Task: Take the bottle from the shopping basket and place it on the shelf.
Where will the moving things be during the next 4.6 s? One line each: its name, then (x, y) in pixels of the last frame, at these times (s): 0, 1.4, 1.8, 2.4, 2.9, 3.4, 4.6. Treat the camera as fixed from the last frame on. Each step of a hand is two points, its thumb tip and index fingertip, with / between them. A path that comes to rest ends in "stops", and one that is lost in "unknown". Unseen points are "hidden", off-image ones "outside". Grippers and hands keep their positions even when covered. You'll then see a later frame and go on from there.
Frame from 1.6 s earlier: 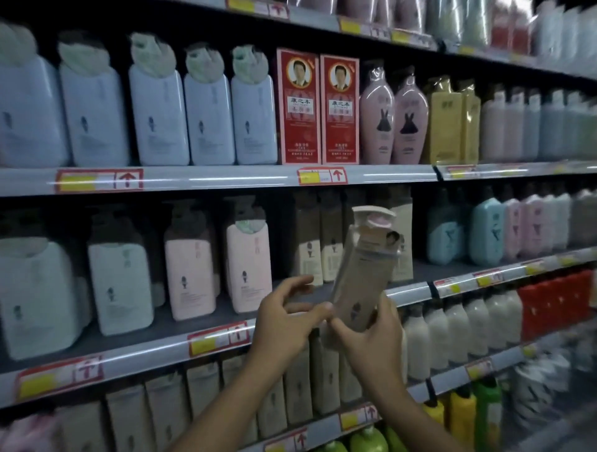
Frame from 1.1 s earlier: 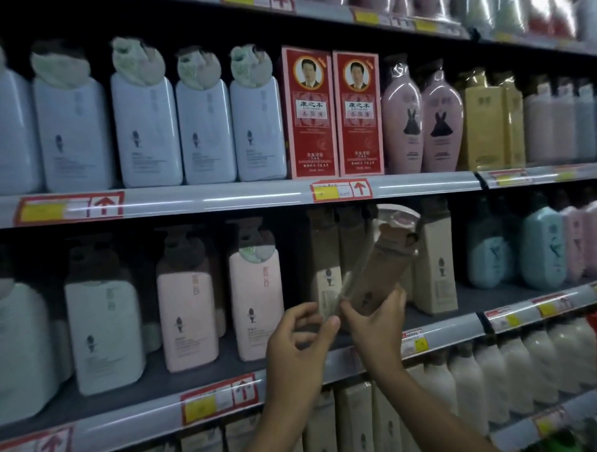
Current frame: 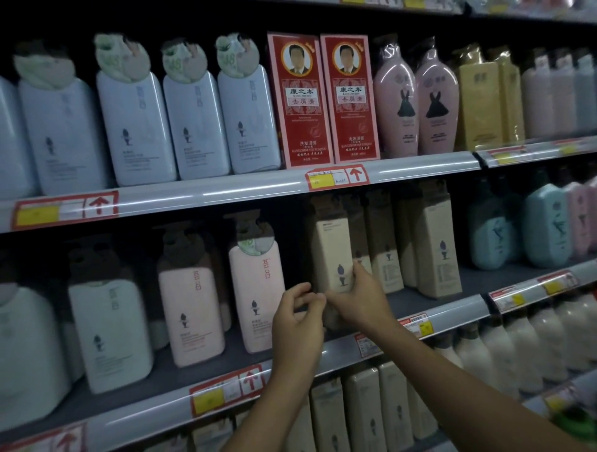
left hand: (320, 291)/(315, 279) outside unknown
right hand: (324, 294)/(338, 279) outside unknown

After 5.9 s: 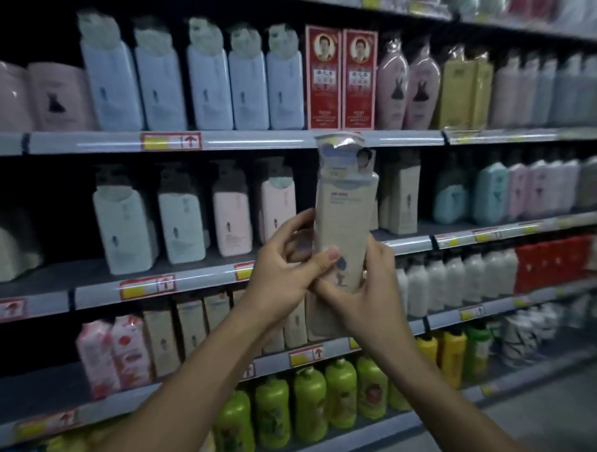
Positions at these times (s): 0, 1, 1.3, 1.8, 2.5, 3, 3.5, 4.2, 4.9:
cream rectangular pump bottle: (341, 238) (386, 191) (373, 189) (371, 193) (366, 197) (360, 200) (360, 193) stops
left hand: (337, 253)/(317, 212) (353, 224)/(346, 210) (342, 227)/(339, 216) (337, 203)/(337, 200) (335, 183)/(339, 183) (326, 197)/(331, 194) (290, 196)/(294, 195) outside outside
right hand: (312, 272)/(337, 229) (366, 208)/(392, 195) (356, 207)/(381, 193) (355, 210)/(379, 194) (353, 207)/(371, 198) (346, 213)/(365, 202) (324, 209)/(344, 199) outside outside

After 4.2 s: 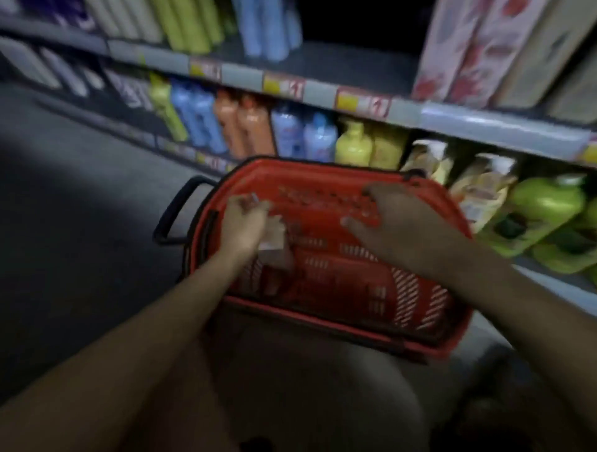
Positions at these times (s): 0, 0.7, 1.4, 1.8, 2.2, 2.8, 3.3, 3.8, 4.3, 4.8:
cream rectangular pump bottle: (274, 247) (285, 249) (377, 210) (392, 209) (340, 168) (414, 109) hidden hidden hidden hidden
left hand: (274, 204)/(265, 205) (286, 255)/(270, 231) (372, 196)/(344, 179) (382, 180)/(355, 149) (366, 164)/(366, 170) (457, 145)/(428, 146) outside unknown
right hand: (331, 219)/(354, 196) (320, 261)/(329, 234) (387, 233)/(406, 176) (376, 250)/(403, 217) (359, 218)/(381, 187) (406, 186)/(443, 160) outside unknown

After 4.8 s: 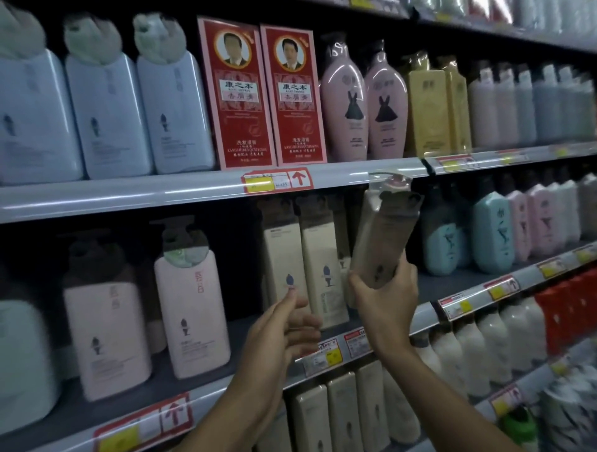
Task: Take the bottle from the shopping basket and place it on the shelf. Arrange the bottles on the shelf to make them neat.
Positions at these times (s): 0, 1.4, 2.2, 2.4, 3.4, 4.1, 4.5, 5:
cream rectangular pump bottle: (381, 242) (363, 250) (358, 251) (354, 252) (345, 286) (345, 286) hidden hidden
left hand: (298, 294)/(312, 303) (299, 239)/(330, 246) (299, 241)/(313, 243) (295, 240)/(309, 240) (157, 143)/(196, 149) unknown
right hand: (350, 271)/(386, 248) (344, 285)/(363, 281) (342, 277)/(375, 222) (343, 273)/(365, 228) (291, 180)/(305, 180) unknown

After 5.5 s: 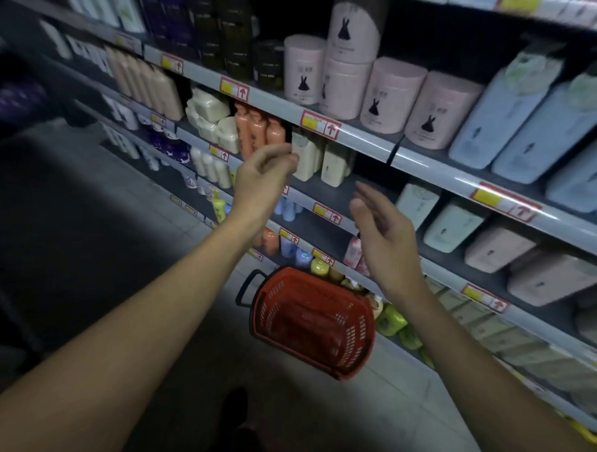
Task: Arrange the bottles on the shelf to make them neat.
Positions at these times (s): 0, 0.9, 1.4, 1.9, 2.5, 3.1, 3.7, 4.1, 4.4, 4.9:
left hand: (296, 158)/(293, 149) (298, 173)/(300, 162) (316, 180)/(322, 166) (392, 220)/(394, 203) (403, 219)/(400, 201) (428, 241)/(432, 230) (423, 227)/(404, 202) (422, 227)/(404, 202) (415, 231)/(402, 213) (504, 272)/(502, 252)
right hand: (356, 199)/(356, 181) (319, 185)/(322, 175) (323, 184)/(329, 169) (410, 226)/(412, 218) (426, 240)/(432, 227) (439, 245)/(456, 236) (435, 223)/(471, 232) (434, 224)/(474, 232) (447, 236)/(482, 243) (530, 286)/(550, 289)

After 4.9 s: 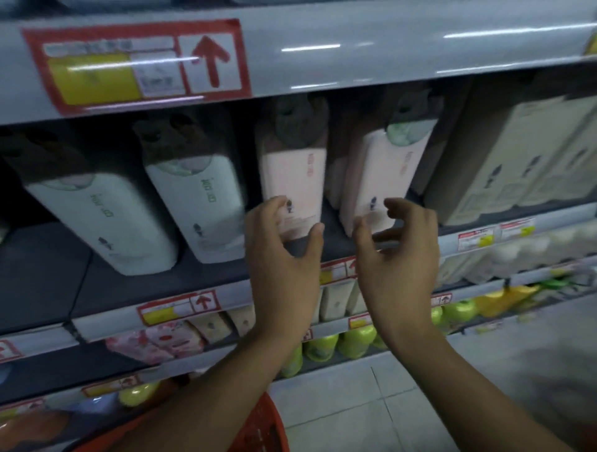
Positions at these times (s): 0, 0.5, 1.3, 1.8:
left hand: (320, 223)/(291, 195) (293, 215)/(264, 192) (277, 216)/(259, 194) (280, 217)/(253, 198)
right hand: (363, 217)/(386, 200) (349, 208)/(401, 179) (352, 205)/(407, 175) (352, 204)/(417, 178)

